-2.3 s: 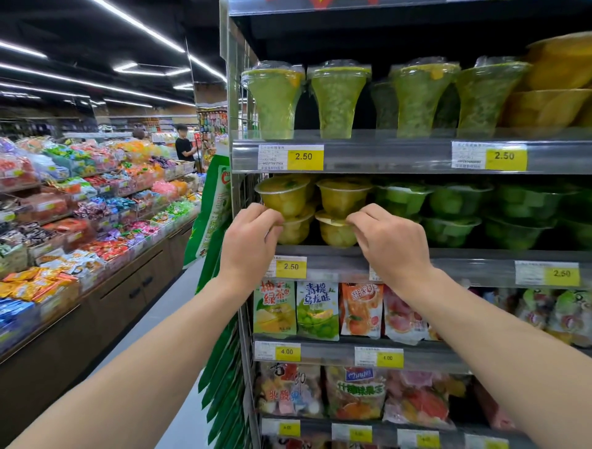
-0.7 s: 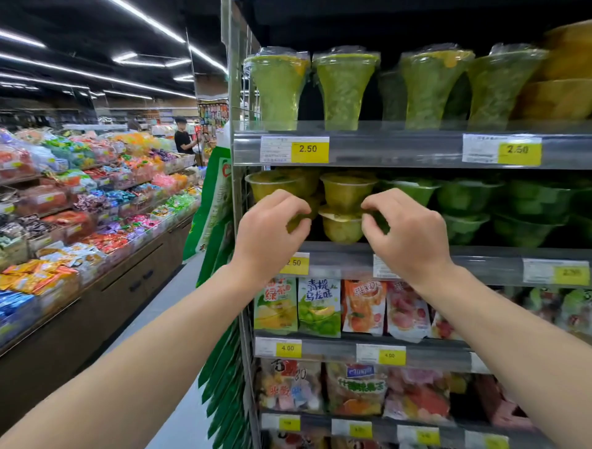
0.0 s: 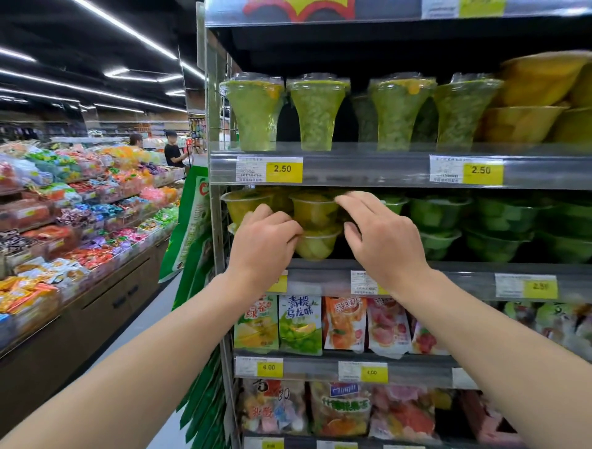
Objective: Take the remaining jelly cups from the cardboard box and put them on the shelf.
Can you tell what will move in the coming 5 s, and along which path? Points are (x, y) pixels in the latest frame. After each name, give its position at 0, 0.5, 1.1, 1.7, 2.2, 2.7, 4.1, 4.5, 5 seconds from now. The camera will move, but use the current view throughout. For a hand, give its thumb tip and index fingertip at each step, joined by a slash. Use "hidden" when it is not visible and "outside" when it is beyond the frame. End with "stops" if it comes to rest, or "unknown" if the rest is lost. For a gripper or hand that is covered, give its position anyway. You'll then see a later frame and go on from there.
yellow jelly cup: (316, 243) (314, 242) (320, 242) (295, 240) stops
green jelly cup: (392, 204) (392, 204) (392, 204) (389, 209) (383, 208) (381, 209) stops
left hand: (296, 235)/(295, 235) (295, 229)/(291, 236) (336, 241)/(334, 233) (360, 240)/(362, 236) (362, 235)/(361, 234) (357, 237)/(359, 233) (371, 237)/(373, 227) (422, 241)/(425, 229) (422, 238)/(420, 239)
right hand: (349, 218)/(338, 199) (336, 201)/(331, 196) (402, 212)/(399, 199) (390, 202)/(390, 197) (396, 200)/(388, 191) (403, 201)/(396, 193) (440, 211)/(432, 200) (484, 213)/(474, 195) (469, 205)/(452, 190)

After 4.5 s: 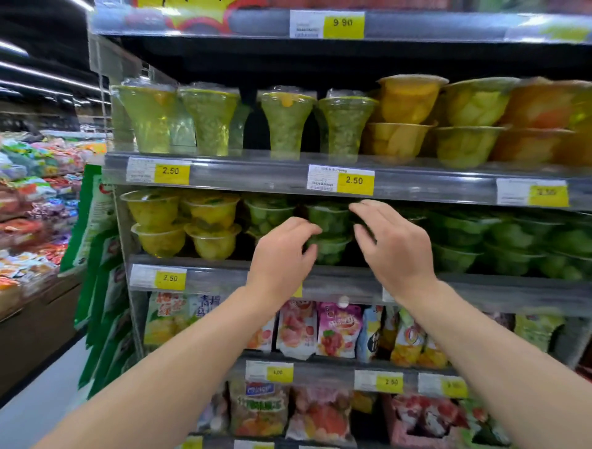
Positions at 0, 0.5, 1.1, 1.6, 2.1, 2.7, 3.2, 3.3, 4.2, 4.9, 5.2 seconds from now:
green jelly cup: (278, 246) (278, 246) (278, 246) (278, 246) (278, 246) (272, 245) (272, 245) (273, 245) (265, 244) stops
left hand: (311, 245)/(315, 234) (312, 242)/(309, 243) (305, 239)/(308, 242) (309, 240)/(314, 243) (261, 234)/(256, 224) (250, 244)/(250, 217) (250, 236)/(251, 203) (252, 237)/(253, 203) (235, 220)/(246, 230) (279, 226)/(296, 240) (292, 217)/(300, 231)
right hand: (360, 221)/(354, 203) (344, 212)/(333, 198) (354, 213)/(348, 206) (352, 208)/(349, 207) (328, 243)/(325, 233) (275, 275)/(291, 232) (269, 249)/(285, 206) (271, 247)/(286, 204) (286, 233)/(292, 235) (360, 232)/(356, 235) (353, 225)/(348, 225)

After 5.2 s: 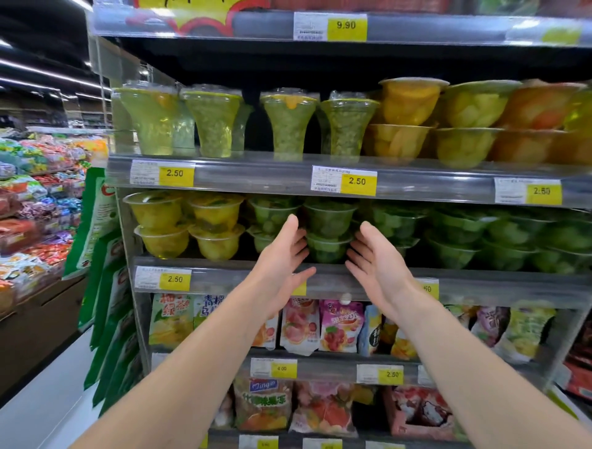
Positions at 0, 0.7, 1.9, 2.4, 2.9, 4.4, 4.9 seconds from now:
dark green jelly cup: (458, 225) (458, 225) (458, 225) (446, 221) (447, 222) (454, 222) (454, 223)
dark green jelly cup: (452, 254) (452, 254) (452, 254) (443, 252) (440, 253) (454, 253) (460, 252)
left hand: (297, 217)/(303, 230) (333, 230)/(344, 237) (441, 227)/(425, 231) (429, 220)/(417, 228) (424, 223)/(415, 232) (422, 223)/(415, 233) (433, 214)/(424, 220)
right hand: (357, 224)/(350, 225) (423, 242)/(417, 238) (503, 245)/(483, 234) (469, 242)/(459, 232) (468, 241)/(461, 212) (470, 268)/(481, 214) (459, 263)/(473, 217)

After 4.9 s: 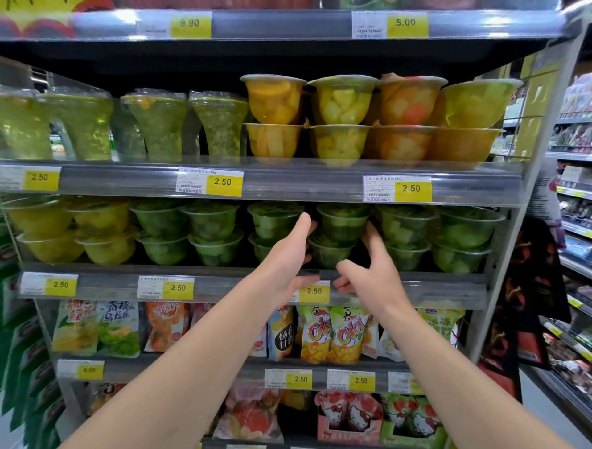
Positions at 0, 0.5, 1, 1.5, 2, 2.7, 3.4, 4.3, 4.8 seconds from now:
dark green jelly cup: (332, 253) (332, 252) (334, 253) (345, 253) stops
left hand: (307, 214)/(315, 220) (307, 216)/(310, 221) (311, 218)/(314, 227) (330, 233)/(341, 240) (386, 222)/(385, 229) (382, 225)/(375, 230) (429, 233)/(424, 240) (447, 223)/(434, 232) (467, 163)/(464, 162)
right hand: (340, 264)/(359, 216) (343, 264)/(356, 220) (345, 273)/(353, 233) (415, 265)/(413, 248) (431, 245)/(418, 235) (420, 248)/(417, 226) (493, 266)/(493, 250) (489, 253)/(476, 235) (521, 185)/(516, 167)

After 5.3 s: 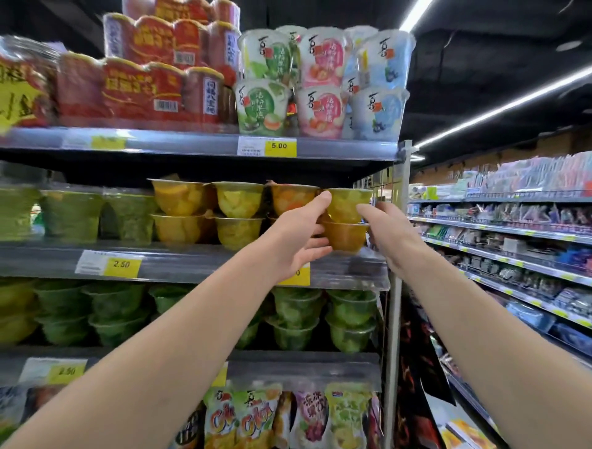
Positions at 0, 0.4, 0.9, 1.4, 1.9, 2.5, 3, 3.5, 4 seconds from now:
left hand: (330, 195)/(327, 212) (335, 195)/(335, 210) (325, 189)/(328, 202) (330, 170)/(326, 185) (330, 171)/(329, 185) (324, 197)/(326, 209) (264, 189)/(270, 199) (266, 182)/(273, 196) (279, 221)/(285, 209)
right hand: (356, 201)/(365, 202) (360, 205)/(373, 197) (363, 207)/(377, 193) (360, 201)/(377, 184) (367, 199)/(379, 185) (366, 219)/(376, 207) (300, 205)/(314, 197) (299, 208)/(311, 196) (313, 214)/(315, 223)

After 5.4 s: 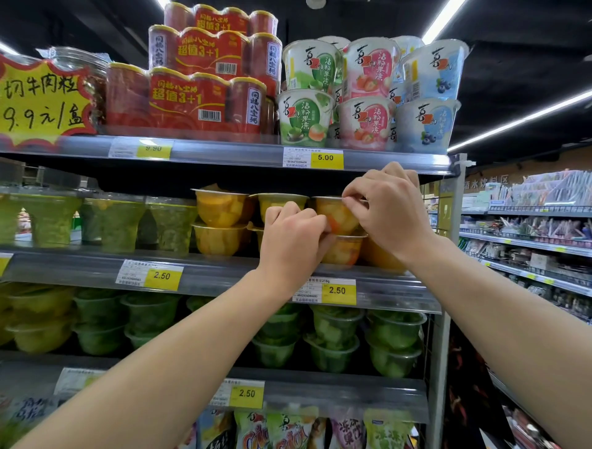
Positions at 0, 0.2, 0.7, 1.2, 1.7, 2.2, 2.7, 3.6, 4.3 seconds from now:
red mixed fruit jelly cup: (342, 249) (342, 250) (340, 250) (328, 252) (328, 252) (328, 252) (328, 252) hidden hidden
left hand: (329, 229)/(323, 233) (329, 227)/(323, 233) (320, 231)/(320, 225) (260, 237)/(262, 227) (266, 230)/(262, 233) (268, 229)/(269, 229) (264, 227)/(261, 235) (201, 231)/(203, 231) (210, 232)/(211, 229)
right hand: (347, 194)/(346, 197) (354, 198)/(344, 193) (357, 200)/(346, 189) (311, 196)/(297, 192) (301, 190)/(290, 188) (305, 194)/(290, 188) (303, 193)/(290, 191) (237, 194)/(230, 186) (223, 191)/(219, 187)

